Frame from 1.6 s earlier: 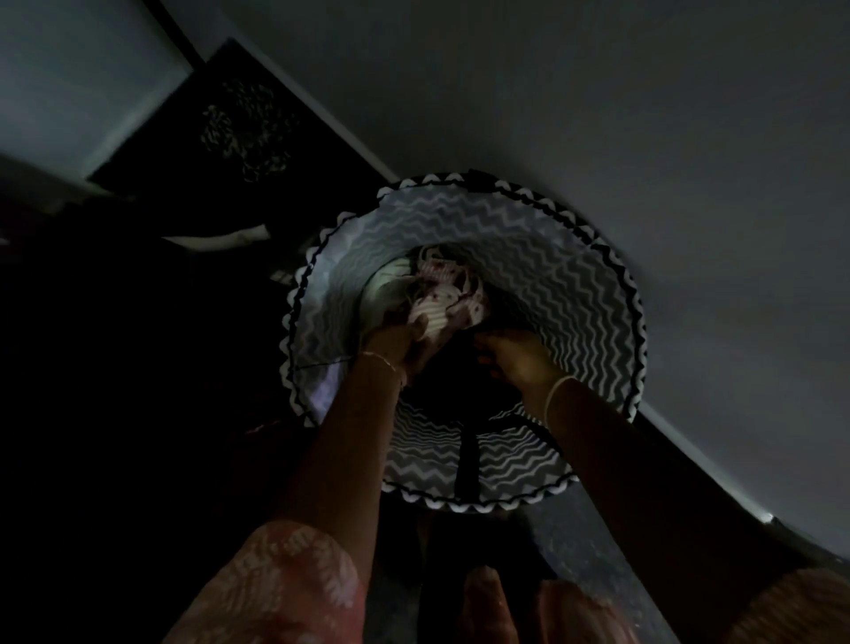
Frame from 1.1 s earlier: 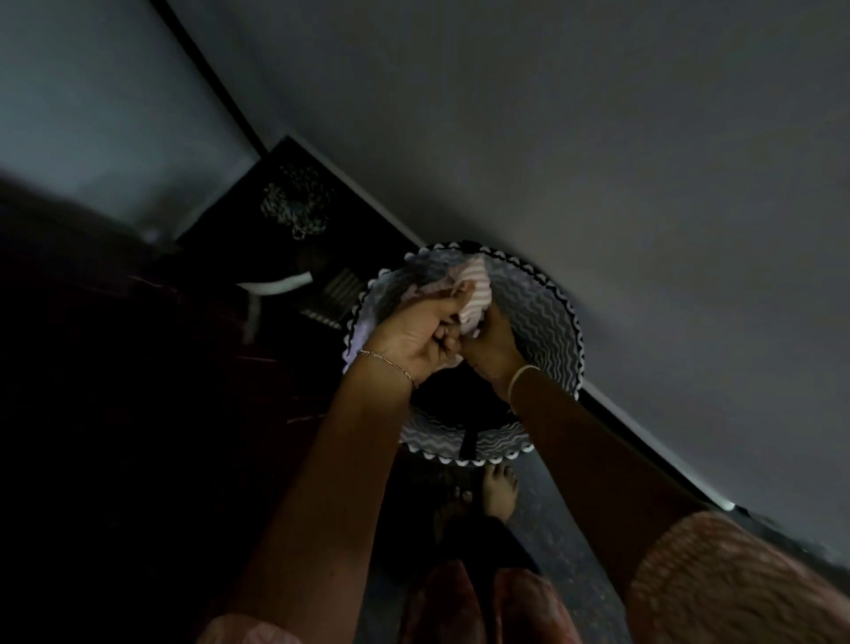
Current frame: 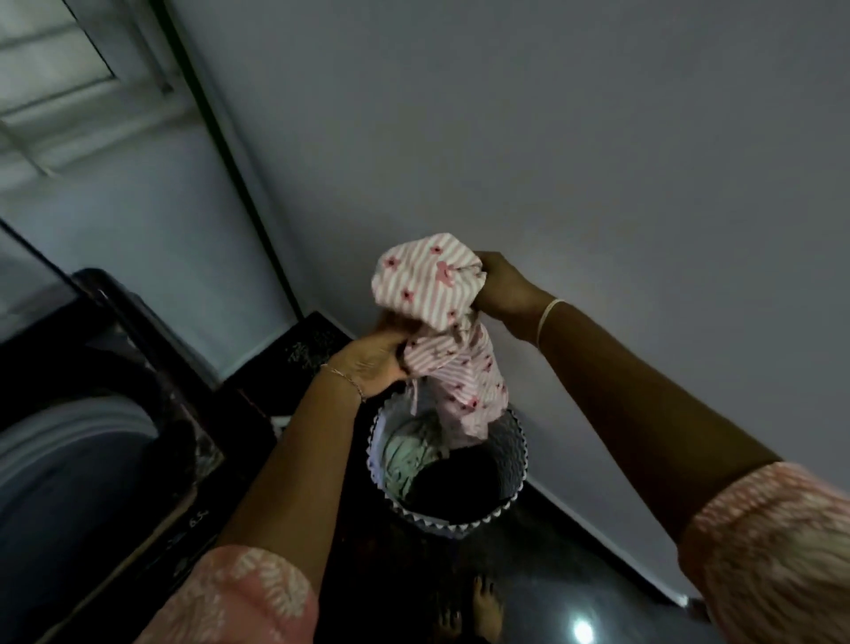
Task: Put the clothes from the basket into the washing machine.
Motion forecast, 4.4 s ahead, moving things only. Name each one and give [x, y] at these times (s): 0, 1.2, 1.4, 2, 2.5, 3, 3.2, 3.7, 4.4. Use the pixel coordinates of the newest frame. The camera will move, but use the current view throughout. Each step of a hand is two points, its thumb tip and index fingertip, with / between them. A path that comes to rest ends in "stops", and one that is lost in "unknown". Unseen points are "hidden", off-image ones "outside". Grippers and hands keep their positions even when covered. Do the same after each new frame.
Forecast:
pink striped floral garment: [442, 325] [431, 176] [429, 109] [402, 80] [384, 129] [382, 103] [382, 104] [386, 102] [179, 249]
left hand: [430, 335]/[440, 320] [332, 95]/[372, 78] [367, 153]/[356, 164] [375, 236]/[394, 244] [297, 77]/[326, 65] [323, 81]/[357, 55] [330, 84]/[355, 47] [368, 258]/[363, 260] [156, 183]/[238, 182]
right hand: [444, 281]/[435, 273] [419, 143]/[422, 61] [413, 50]/[412, 1] outside [419, 107]/[416, 56] [345, 151]/[440, 46] [364, 92]/[425, 79] [388, 54]/[431, 51] [230, 300]/[156, 126]

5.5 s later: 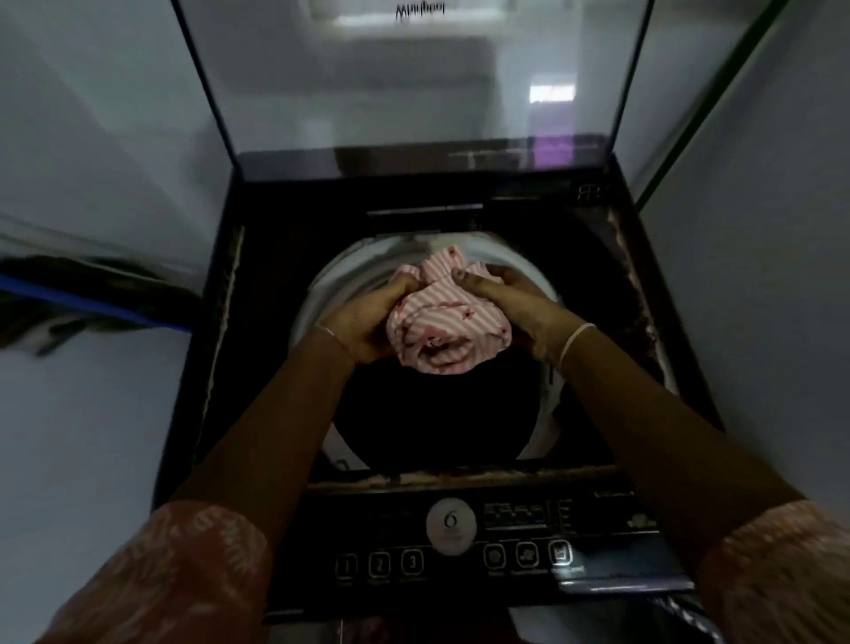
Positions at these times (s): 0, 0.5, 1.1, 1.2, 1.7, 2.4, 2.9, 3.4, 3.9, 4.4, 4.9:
pink striped floral garment: [448, 319] [442, 376] [496, 427] [496, 427] hidden hidden hidden hidden hidden hidden hidden
black drawstring garment: hidden hidden hidden hidden [657, 545] [657, 545] [657, 545] [657, 539] [712, 544] [798, 552] outside
left hand: [423, 284]/[450, 293] [412, 347]/[417, 351] [521, 249]/[535, 253] [582, 241]/[596, 246] outside [754, 540]/[745, 545] [650, 523]/[634, 514] [650, 510]/[639, 490] [729, 521]/[715, 506] outside outside
right hand: [451, 268]/[462, 272] [444, 336]/[459, 324] [577, 254]/[575, 246] [653, 257]/[655, 250] outside [828, 609]/[809, 593] [718, 528]/[707, 524] [717, 516]/[702, 510] [747, 543]/[754, 541] [748, 561]/[797, 527] outside

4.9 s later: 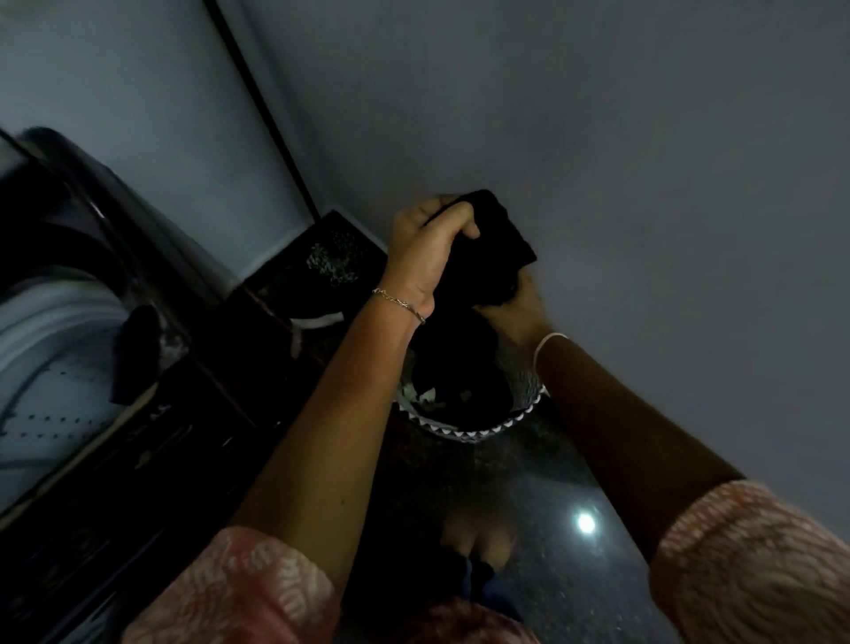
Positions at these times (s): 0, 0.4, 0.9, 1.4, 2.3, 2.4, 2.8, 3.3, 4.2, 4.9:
black drawstring garment: [475, 279] [480, 237] [475, 30] outside outside outside hidden outside outside outside
left hand: [472, 228]/[474, 232] [439, 152]/[412, 148] [535, 144]/[392, 44] outside unknown
right hand: [461, 300]/[493, 256] [533, 199]/[518, 164] outside outside unknown

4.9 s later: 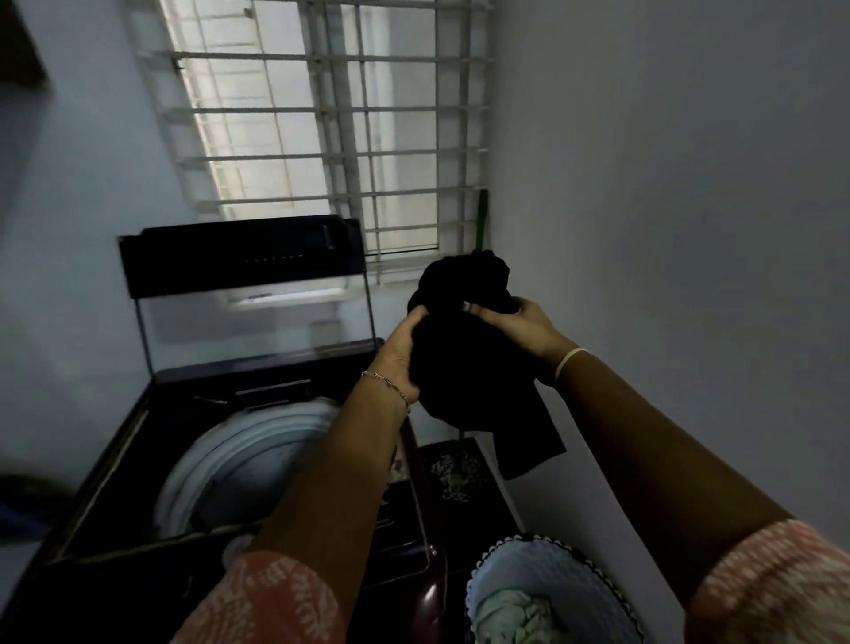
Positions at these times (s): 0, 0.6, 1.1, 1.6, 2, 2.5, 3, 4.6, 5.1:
black drawstring garment: [467, 352] [252, 376] [257, 419] [282, 466] [287, 480] [294, 479] hidden hidden hidden
left hand: [434, 303]/[461, 325] [214, 360]/[245, 363] [235, 396]/[259, 399] [267, 443]/[278, 454] [273, 445]/[279, 453] [281, 420]/[292, 424] [402, 400]/[412, 401] unknown
right hand: [467, 306]/[474, 302] [281, 432]/[285, 330] [265, 447]/[279, 398] [290, 464]/[305, 443] [294, 455]/[298, 450] [302, 425]/[299, 420] [409, 409]/[407, 404] outside [549, 640]/outside

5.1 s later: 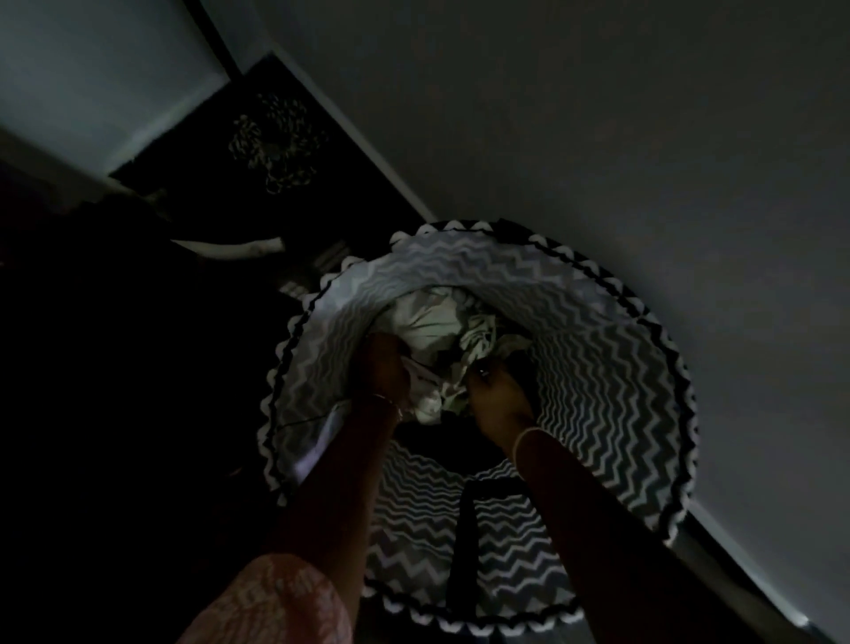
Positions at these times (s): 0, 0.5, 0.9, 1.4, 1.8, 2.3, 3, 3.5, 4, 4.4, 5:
pale green-white floral sheet: [438, 345] [447, 370] [446, 405] hidden hidden hidden hidden hidden hidden hidden hidden
left hand: [402, 366]/[406, 355] [392, 381]/[419, 370] [358, 437]/[417, 418] unknown
right hand: [471, 371]/[474, 371] [495, 377]/[529, 295] [444, 483]/[514, 311] unknown

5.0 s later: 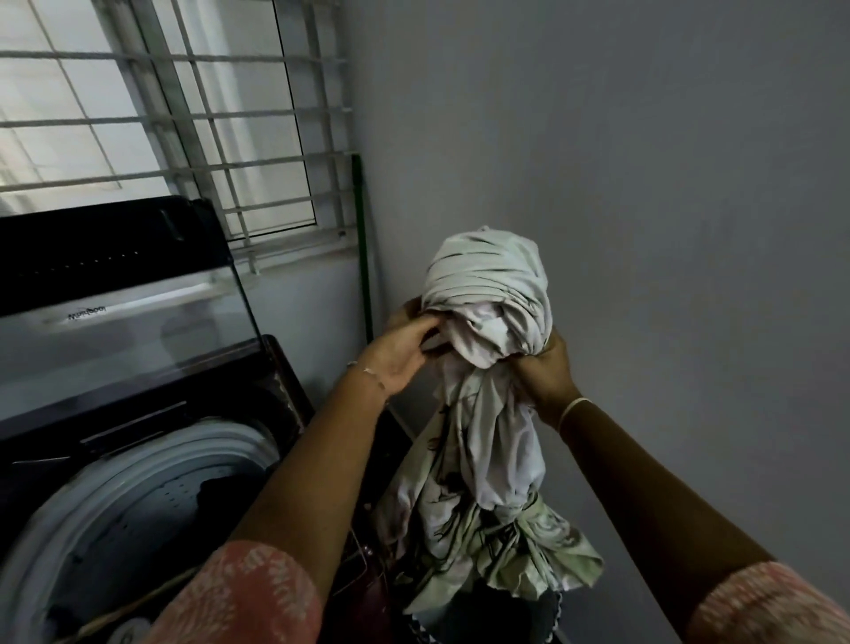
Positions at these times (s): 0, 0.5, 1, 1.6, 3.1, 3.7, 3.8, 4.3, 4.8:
pale green-white floral sheet: [485, 392] [489, 380] [476, 397] [460, 376] [496, 323] [465, 322] [461, 317] [455, 308] [460, 288]
left hand: [454, 316]/[457, 303] [508, 411]/[438, 373] [448, 376]/[444, 361] [414, 309]/[444, 305] [504, 359]/[414, 303] [493, 334]/[450, 306] [482, 330]/[452, 310] [465, 287]/[434, 272] [436, 218]/[446, 227]
right hand: [499, 342]/[510, 314] [482, 305]/[484, 306] [503, 309]/[482, 347] [483, 355]/[477, 319] [488, 302]/[528, 275] [462, 316]/[477, 283] [455, 313]/[473, 285] [473, 395]/[523, 340] [456, 379]/[543, 331]

